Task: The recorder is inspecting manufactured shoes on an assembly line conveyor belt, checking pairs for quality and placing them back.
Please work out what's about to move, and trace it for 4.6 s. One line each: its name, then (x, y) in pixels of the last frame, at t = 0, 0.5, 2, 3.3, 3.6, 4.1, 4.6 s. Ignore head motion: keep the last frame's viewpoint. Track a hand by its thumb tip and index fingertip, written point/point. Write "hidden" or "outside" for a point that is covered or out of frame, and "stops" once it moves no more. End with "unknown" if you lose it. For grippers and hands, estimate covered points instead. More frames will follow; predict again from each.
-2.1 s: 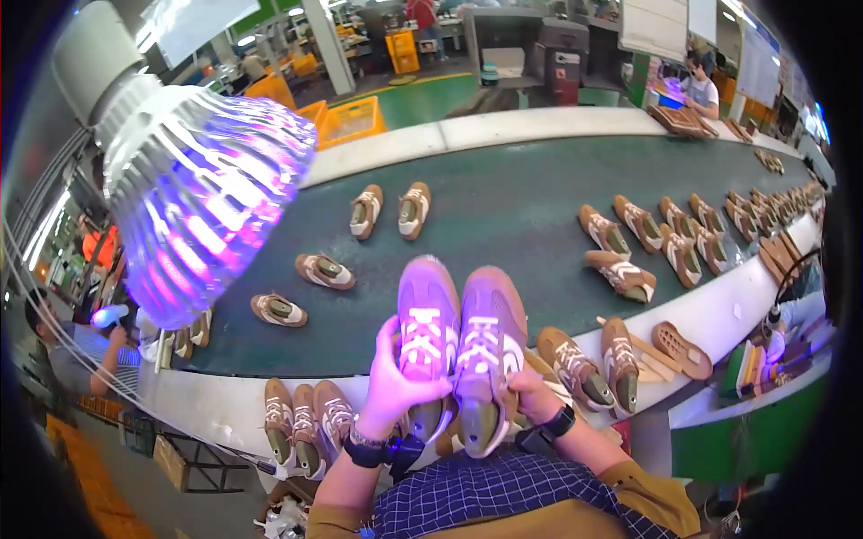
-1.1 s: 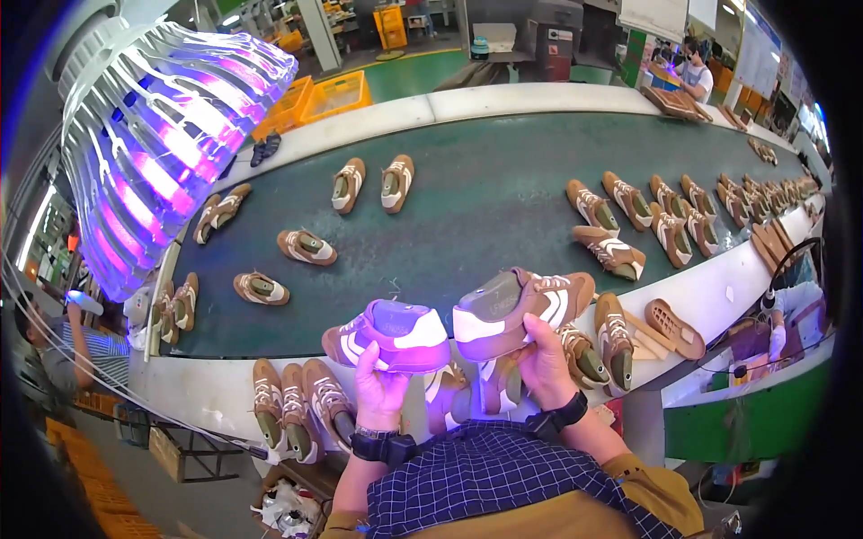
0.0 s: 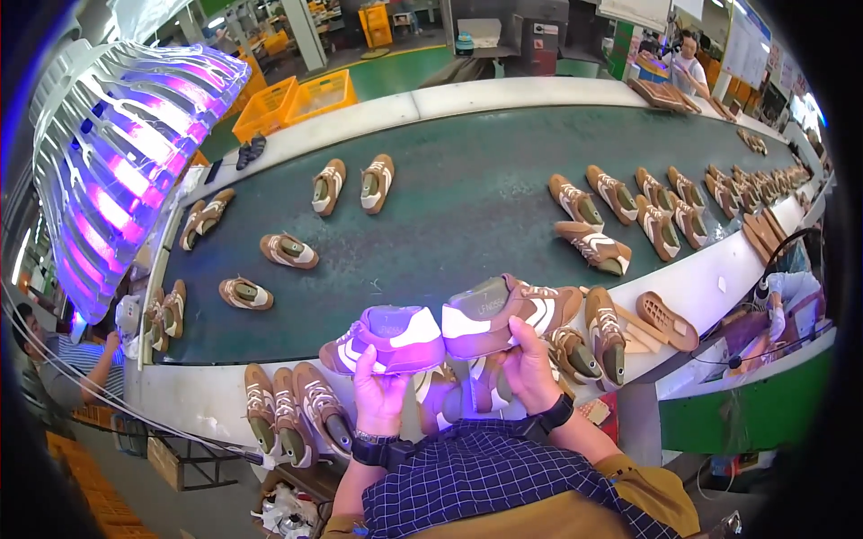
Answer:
brown sneaker with white stripes: (384, 342) (377, 344) (409, 402) stops
brown sneaker with white stripes: (510, 318) (519, 315) (494, 341) (516, 316) stops
brown sneaker with white stripes: (322, 407) (322, 407) (324, 401) (390, 344) (381, 346) stops
left hand: (370, 347)/(377, 327) (373, 350)/(375, 328) (345, 427)/(322, 410) (380, 358)/(381, 326) (376, 355)/(375, 330) (381, 351)/(380, 329) (384, 357)/(379, 333)
right hand: (516, 321)/(501, 312) (520, 322)/(512, 308) (512, 338)/(493, 321) (533, 323)/(514, 304) (520, 323)/(502, 314) stops

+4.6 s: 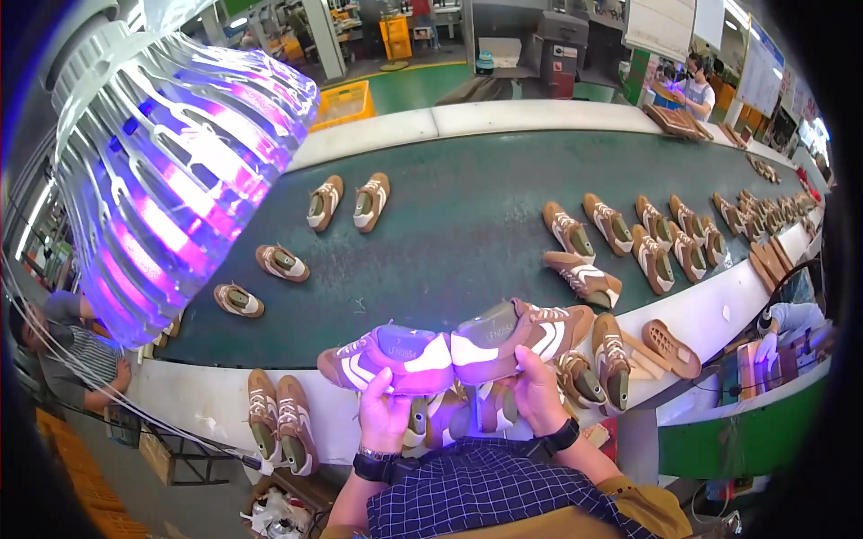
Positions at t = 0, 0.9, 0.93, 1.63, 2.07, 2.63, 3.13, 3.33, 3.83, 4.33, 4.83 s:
brown sneaker with white stripes: (415, 420) (415, 420) (415, 420) (415, 420) (404, 387) (392, 390) (392, 390) (392, 390) (392, 390) (392, 390) hidden
brown sneaker with white stripes: (518, 341) (496, 355) (499, 354) (553, 351) (614, 358) (625, 364) (605, 363) (603, 363) (615, 366) (611, 375) (550, 378)
brown sneaker with white stripes: (387, 361) (374, 378) (368, 382) (325, 403) stops
brown sneaker with white stripes: (449, 414) (449, 414) (449, 414) (449, 414) (449, 414) (449, 414) (445, 387) (447, 390) (458, 402) (486, 392) (486, 392)
brown sneaker with white stripes: (496, 406) (496, 406) (496, 406) (496, 406) (496, 406) (496, 406) (496, 406) (496, 406) (496, 406) (511, 377) (465, 381)
left hand: (388, 372)/(384, 348) (361, 389)/(369, 366) (352, 394)/(363, 370) (376, 415)/(355, 384) (419, 431)/(423, 410) (430, 429)/(427, 407) (459, 425)/(419, 376) (458, 421)/(413, 377) (467, 391)/(460, 357) (489, 371)/(492, 359) (416, 389)/(433, 364)
right hand: (520, 349)/(509, 339) (524, 349)/(505, 340) (528, 348)/(507, 339) (586, 344)/(552, 330) (626, 366)/(605, 350) (633, 379)/(614, 360) (614, 371)/(592, 359) (610, 371)/(589, 359) (619, 375)/(599, 362) (610, 387)/(589, 369) (549, 383)/(525, 366)

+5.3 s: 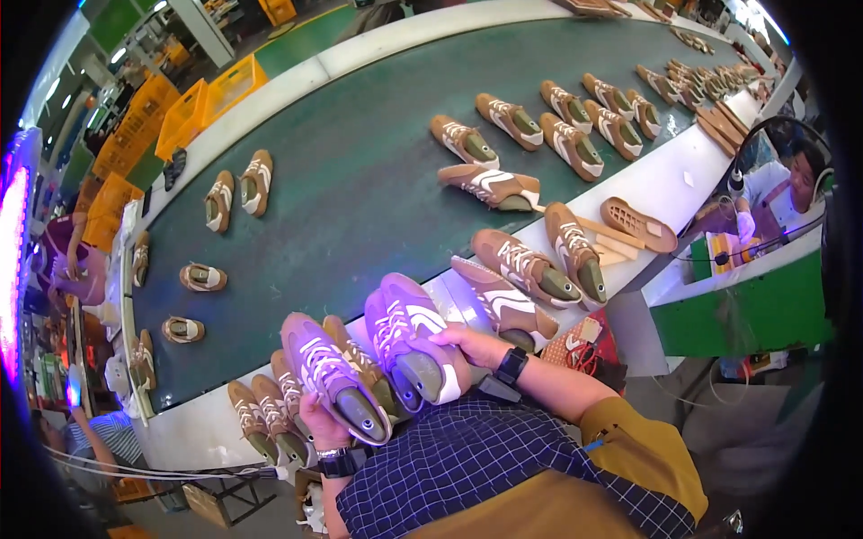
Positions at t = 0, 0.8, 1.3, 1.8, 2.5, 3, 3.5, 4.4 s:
brown sneaker with white stripes: (411, 337) (454, 326) (467, 320) stops
brown sneaker with white stripes: (334, 377) (346, 372) (354, 375) (359, 379) (360, 378) (371, 376) (373, 381) (368, 320)
brown sneaker with white stripes: (526, 267) (526, 267) (526, 267) (526, 267) (526, 267) (532, 258) (534, 260) (480, 259)
left hand: (309, 393)/(324, 367) (322, 387)/(342, 364) (330, 386)/(347, 368) (345, 401)/(343, 400) (367, 395)/(337, 381) (380, 355)/(349, 328) (357, 367)/(323, 349) (365, 352)/(372, 322)
right hand: (431, 337)/(413, 333) (458, 345)/(460, 330) (518, 339)/(527, 294) (505, 338)/(522, 295) (524, 338)/(533, 309) (554, 287)/(555, 254) (555, 293)/(561, 265) (526, 273)/(487, 257)

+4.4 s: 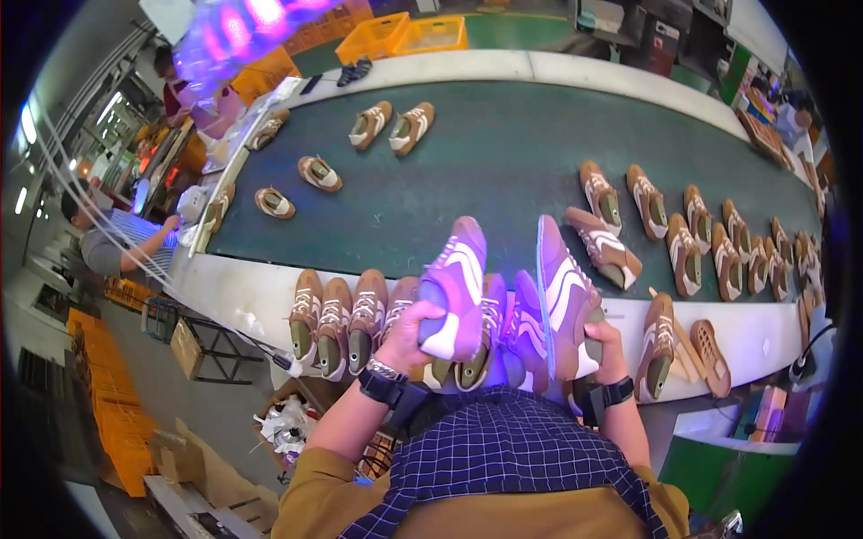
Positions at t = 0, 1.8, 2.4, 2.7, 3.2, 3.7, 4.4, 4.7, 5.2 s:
brown sneaker with white stripes: (454, 287) (495, 310) (473, 287) (478, 288) (483, 291) (485, 291) (489, 293) (509, 307) (524, 306)
brown sneaker with white stripes: (566, 296) (586, 316) (614, 300) (610, 303) (609, 304) (613, 306) (623, 309) (610, 314) (594, 315)
left hand: (437, 309)/(456, 290) (473, 329)/(495, 294) (448, 287)/(462, 268) (452, 288)/(465, 271) (461, 290)/(471, 273) (467, 295)/(474, 274) (458, 288)/(492, 279) (487, 301)/(534, 314) (492, 304)/(516, 302)
right hand: (593, 331)/(573, 299) (600, 346)/(575, 298) (624, 308)/(612, 295) (621, 309)/(609, 297) (622, 311)/(609, 296) (621, 312)/(611, 302) (645, 320)/(617, 296) (632, 317)/(597, 306) (619, 315)/(588, 308)

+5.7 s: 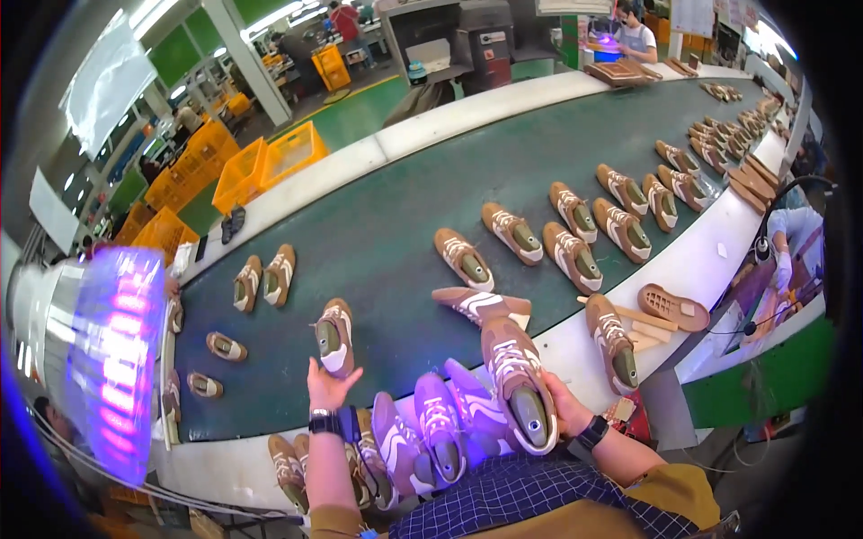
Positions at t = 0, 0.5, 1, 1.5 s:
brown sneaker with white stripes: (334, 337) (351, 314) stops
brown sneaker with white stripes: (519, 383) (422, 243) (394, 209) (394, 209)
left hand: (309, 355)/(336, 350) (378, 410)/(388, 404) (404, 420)/(411, 415) (423, 405)/(426, 397)
right hand: (539, 370)/(508, 380) (441, 219)/(420, 227) (497, 324)/(502, 306) (481, 318)/(485, 317)

